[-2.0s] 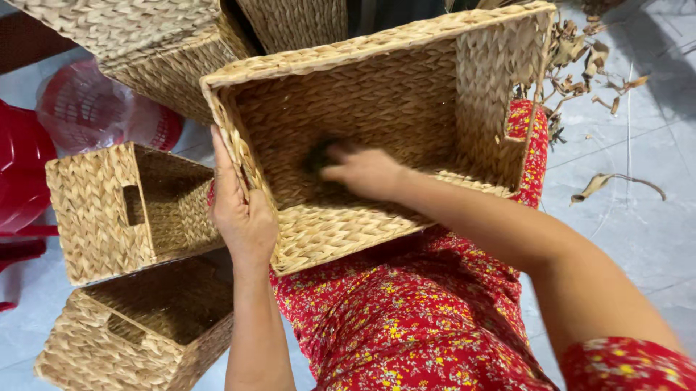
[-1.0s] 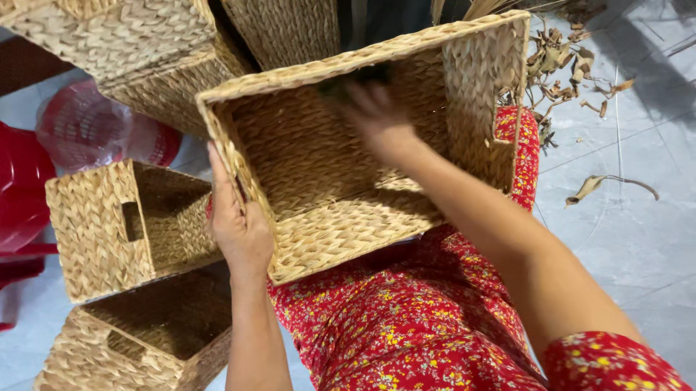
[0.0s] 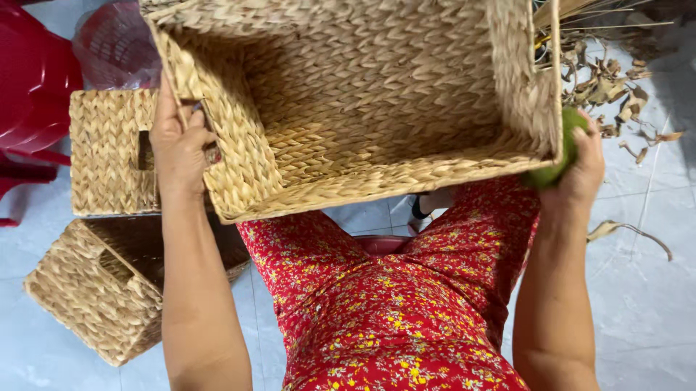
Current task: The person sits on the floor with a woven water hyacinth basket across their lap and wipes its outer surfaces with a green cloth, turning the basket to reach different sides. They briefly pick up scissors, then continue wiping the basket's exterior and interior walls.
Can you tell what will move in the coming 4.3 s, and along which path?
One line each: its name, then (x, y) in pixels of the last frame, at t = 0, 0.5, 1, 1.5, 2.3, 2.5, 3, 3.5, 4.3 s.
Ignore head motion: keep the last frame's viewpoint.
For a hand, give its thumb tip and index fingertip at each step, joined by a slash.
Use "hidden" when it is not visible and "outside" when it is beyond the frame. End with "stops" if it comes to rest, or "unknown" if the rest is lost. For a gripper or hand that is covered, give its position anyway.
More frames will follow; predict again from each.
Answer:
large rectangular woven basket: (364, 98) (377, 120) (356, 123) (371, 92) (381, 116) (376, 124) (370, 137) (376, 128) (362, 127)
left hand: (207, 130)/(168, 65) (201, 169)/(141, 106) (219, 174)/(207, 145) (236, 149)/(229, 127) (232, 171)/(232, 153) (231, 169)/(233, 152) (230, 172)/(234, 156) (225, 171)/(234, 156) (220, 169)/(235, 156)
right hand: (581, 134)/(578, 107) (514, 106)/(521, 84) (506, 101)/(511, 82) (518, 101)/(521, 84) (522, 122)/(521, 110) (523, 128)/(521, 116) (523, 131)/(518, 122) (518, 125)/(511, 118) (526, 118)/(513, 115)

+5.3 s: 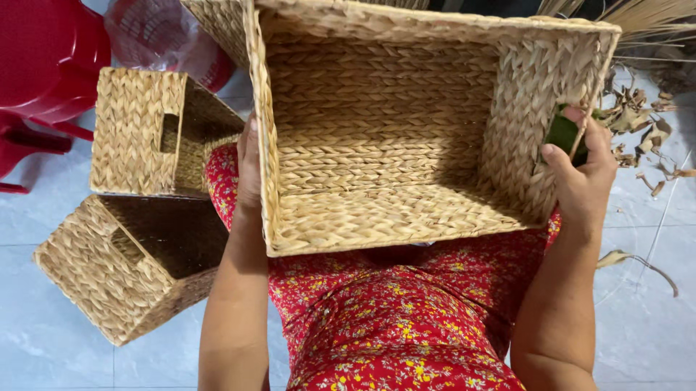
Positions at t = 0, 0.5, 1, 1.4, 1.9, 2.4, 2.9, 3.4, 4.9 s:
large rectangular woven basket: (408, 130) (412, 131) (420, 134) (415, 131) (423, 133) (417, 128) (434, 131) (436, 113) (365, 60)
green cloth: (565, 135) (570, 141) (375, 98) (354, 138) (389, 118) (433, 136) (332, 151) (466, 151) (401, 188)
left hand: (251, 119)/(271, 106) (288, 150)/(251, 75) (280, 156)/(257, 89) (274, 175)/(252, 99) (283, 167)/(262, 94) (282, 164)/(256, 93) (293, 148)/(270, 91) (298, 163)/(291, 110) (319, 192)/(244, 139)
right hand: (555, 150)/(570, 117) (563, 154)/(577, 126) (377, 147)/(371, 128) (382, 162)/(360, 152) (397, 159)/(377, 142) (441, 158)/(425, 139) (355, 185)/(326, 170) (483, 167)/(469, 151) (402, 200)/(404, 173)

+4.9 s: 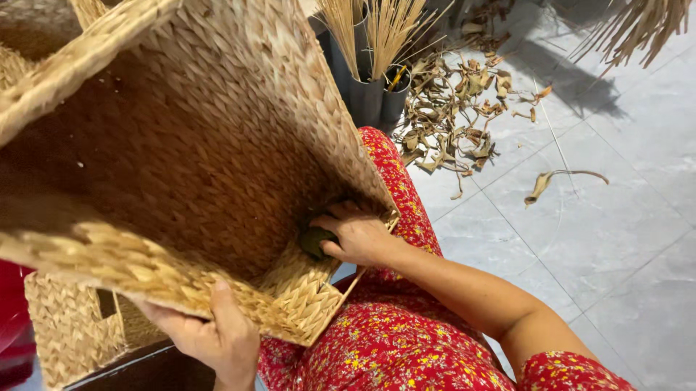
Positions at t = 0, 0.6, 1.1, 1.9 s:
large rectangular woven basket: (196, 168) (205, 162) (244, 179) (248, 166)
green cloth: (318, 236) (262, 265) (323, 213) (299, 237)
left hand: (218, 282)/(121, 278) (206, 264)/(134, 248) (216, 266)/(148, 247) (217, 254)/(148, 226)
right hand: (324, 245)/(314, 223) (277, 279)/(261, 257) (325, 234)/(317, 212) (309, 247)/(298, 228)

